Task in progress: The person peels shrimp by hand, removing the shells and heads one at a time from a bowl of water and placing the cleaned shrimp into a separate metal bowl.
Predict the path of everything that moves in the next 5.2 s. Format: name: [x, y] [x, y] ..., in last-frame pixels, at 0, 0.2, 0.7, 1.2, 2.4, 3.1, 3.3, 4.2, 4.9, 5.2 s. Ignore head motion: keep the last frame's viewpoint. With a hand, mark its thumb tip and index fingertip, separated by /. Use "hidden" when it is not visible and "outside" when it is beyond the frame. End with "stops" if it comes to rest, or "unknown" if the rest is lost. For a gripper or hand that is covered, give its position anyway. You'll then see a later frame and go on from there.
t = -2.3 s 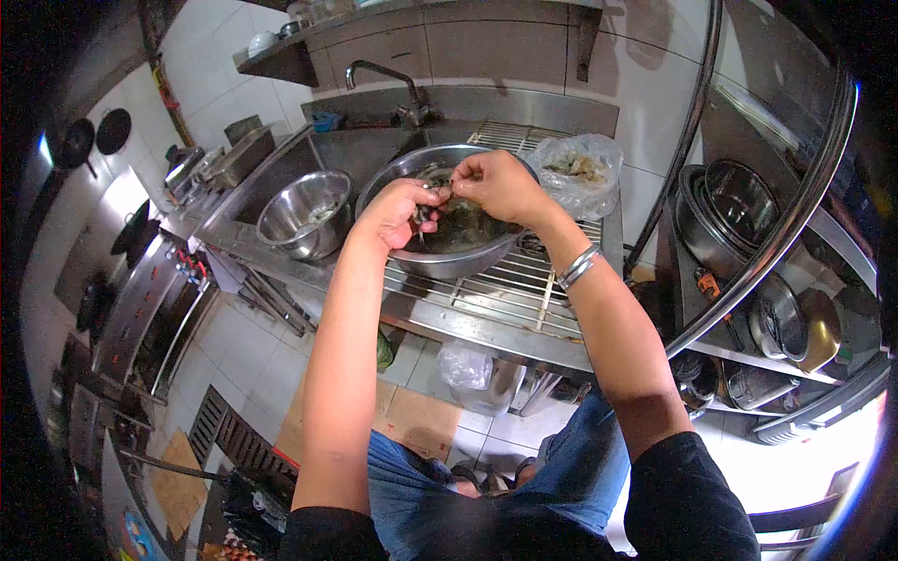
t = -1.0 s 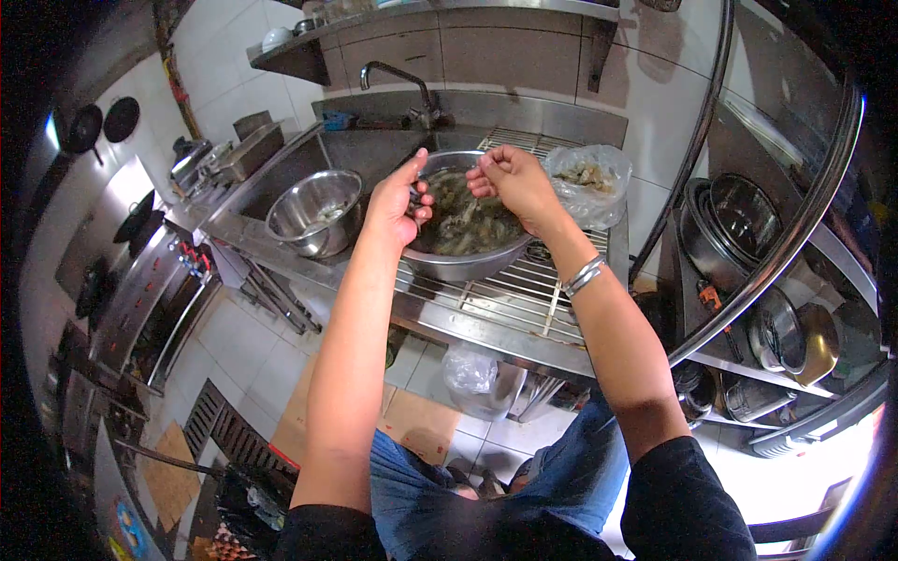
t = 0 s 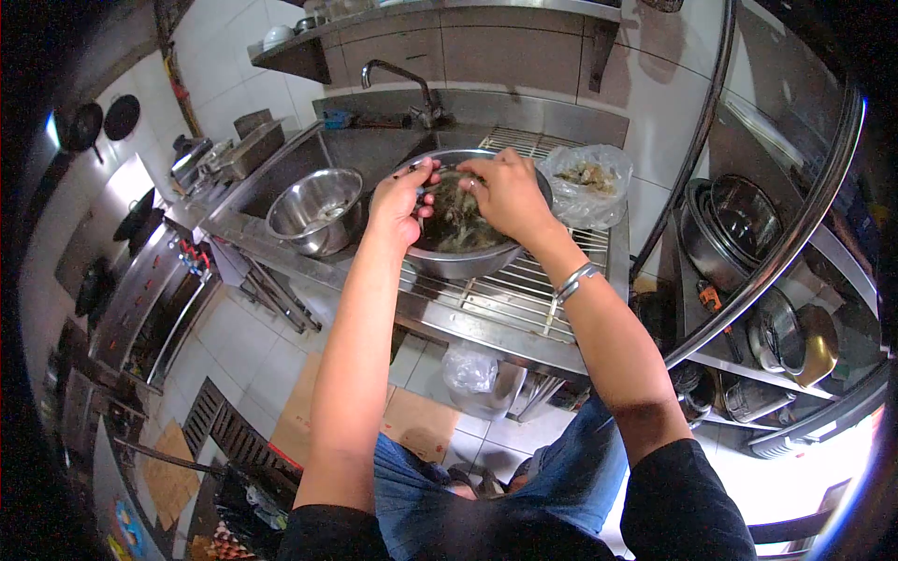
handful of peeled shrimp: [420, 201] [423, 205] [429, 214] [430, 217] hidden [427, 222] [426, 222] [429, 228] stops
raw grey shrimp: hidden hidden hidden hidden [464, 220] [465, 173] [460, 171] [459, 184] [459, 194] [460, 201]
left hand: [432, 155]/[437, 163] [441, 160]/[447, 164] [460, 177]/[454, 172] [462, 174]/[458, 170] [463, 215]/[458, 210] [462, 178]/[462, 177] [460, 175]/[457, 174] [463, 175]/[461, 184] [462, 173]/[466, 177] [467, 180]/[467, 184]
right hand: [470, 183]/[467, 167] [478, 164]/[480, 151] [481, 162]/[490, 154] [469, 176]/[470, 162] [571, 124]/[574, 121] [481, 173]/[486, 160] [475, 177]/[476, 162] [474, 183]/[474, 179] [473, 182]/[480, 188] [472, 187]/[483, 199]

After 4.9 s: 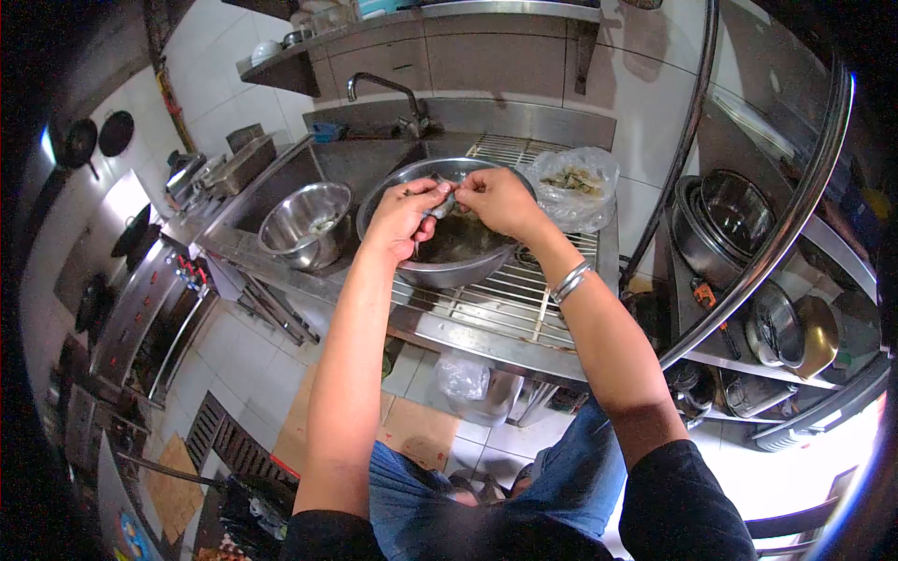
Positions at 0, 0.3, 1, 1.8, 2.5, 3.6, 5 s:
handful of peeled shrimp: [418, 234] [417, 239] [422, 236] [425, 216] [426, 226] [434, 215] [408, 212]
left hand: [444, 183]/[449, 187] [450, 190]/[451, 194] [456, 204]/[454, 208] [438, 181]/[443, 183] [445, 188]/[447, 196] [443, 190]/[448, 189] [416, 160]/[411, 186]
right hand: [457, 192]/[464, 197] [456, 196]/[468, 208] [455, 215]/[466, 223] [470, 185]/[470, 196] [461, 204]/[472, 200] [468, 184]/[472, 187] [479, 189]/[478, 175]

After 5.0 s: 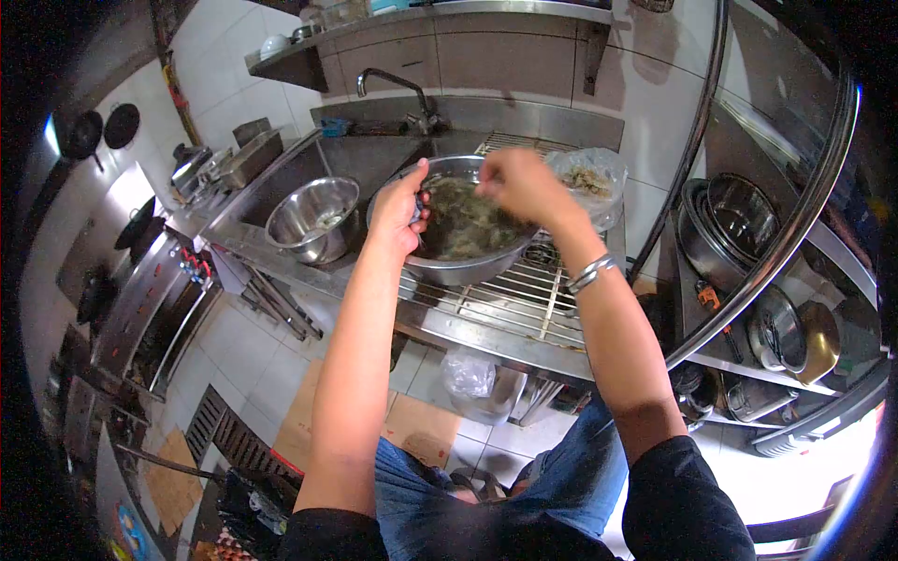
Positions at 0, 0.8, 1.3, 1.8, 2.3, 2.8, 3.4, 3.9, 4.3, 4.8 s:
handful of peeled shrimp: [418, 208] [334, 167] [330, 195] [328, 220] stops
raw grey shrimp: hidden hidden hidden hidden hidden hidden [470, 199] [468, 183] [467, 179] hidden
left hand: [426, 156]/[421, 182] [301, 132]/[336, 149] [413, 142]/[402, 144] [447, 169]/[431, 182] [454, 166]/[459, 192] [450, 156]/[460, 168] [451, 191]/[456, 169] [473, 190]/[461, 179] [465, 182]/[458, 171] [440, 209]/[439, 200]
right hand: [489, 186]/[488, 173] [462, 237]/[450, 222] [476, 199]/[463, 187] [489, 203]/[490, 197] [484, 199]/[469, 197] [482, 180]/[476, 176] [481, 208]/[478, 199] [477, 181]/[481, 172] [474, 181]/[482, 171] [477, 148]/[478, 142]

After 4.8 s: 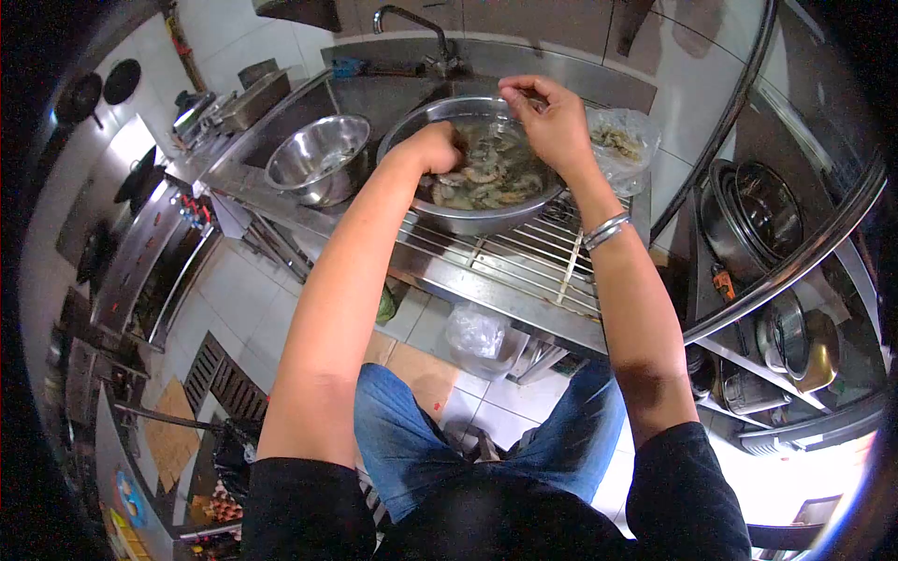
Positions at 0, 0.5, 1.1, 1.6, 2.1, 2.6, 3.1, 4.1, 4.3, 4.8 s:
raw grey shrimp: hidden [452, 176] [490, 122] [491, 126] [490, 135] [490, 134] [490, 134] [487, 139] [491, 130] hidden
left hand: [458, 154]/[458, 144] [444, 158]/[454, 153] [490, 136]/[486, 128] [490, 121]/[490, 119] [495, 128]/[490, 133] [493, 132]/[490, 137] [490, 128]/[491, 135] [494, 126]/[495, 126] [496, 132]/[496, 133] [484, 127]/[484, 127]
right hand: [506, 91]/[507, 85] [599, 99]/[609, 89] [506, 115]/[505, 103] [499, 129]/[502, 120] [499, 137]/[504, 130] [500, 141]/[508, 136] [497, 141]/[507, 138] [500, 130]/[500, 140] [497, 135]/[500, 143] [500, 163]/[503, 162]

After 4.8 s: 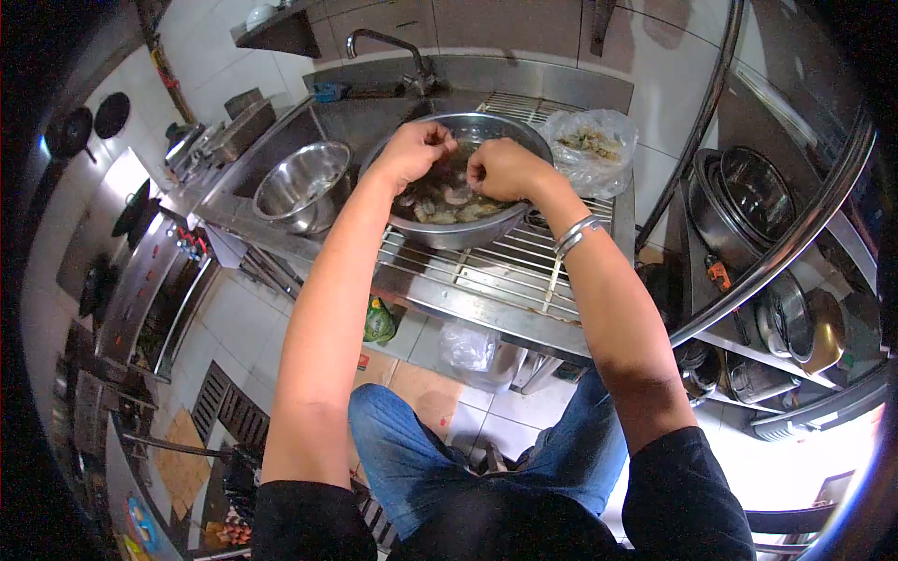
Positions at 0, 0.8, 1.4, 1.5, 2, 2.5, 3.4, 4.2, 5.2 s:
left hand: [458, 144]/[458, 143] [465, 136]/[464, 127] [465, 140]/[464, 129] [459, 133]/[459, 123] [459, 144]/[459, 120] [457, 161]/[469, 131] [458, 136]/[448, 101] [423, 126]/[418, 110] [454, 138]/[454, 134]
right hand: [476, 178]/[480, 177] [474, 148]/[483, 149] [480, 152]/[490, 151] [485, 147]/[495, 148] [503, 121]/[491, 130] [474, 150]/[478, 146] [488, 126]/[497, 124] [475, 187]/[473, 173] [461, 145]/[460, 133]

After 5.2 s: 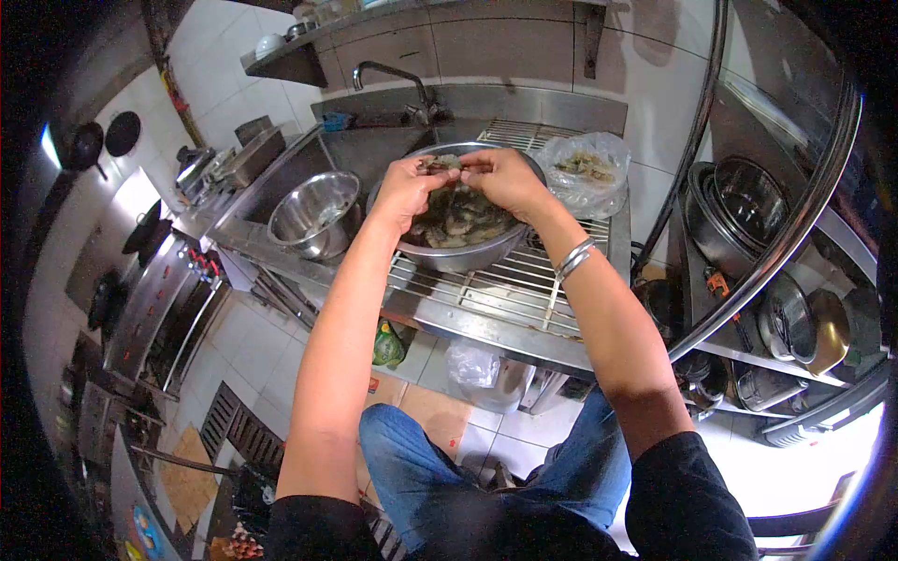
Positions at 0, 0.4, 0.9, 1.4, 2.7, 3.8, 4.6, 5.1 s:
right hand: [462, 174]/[461, 162] [459, 181]/[459, 172] [457, 165]/[464, 170] [464, 173]/[464, 181] [471, 198]/[476, 185] [463, 174]/[470, 184] stops

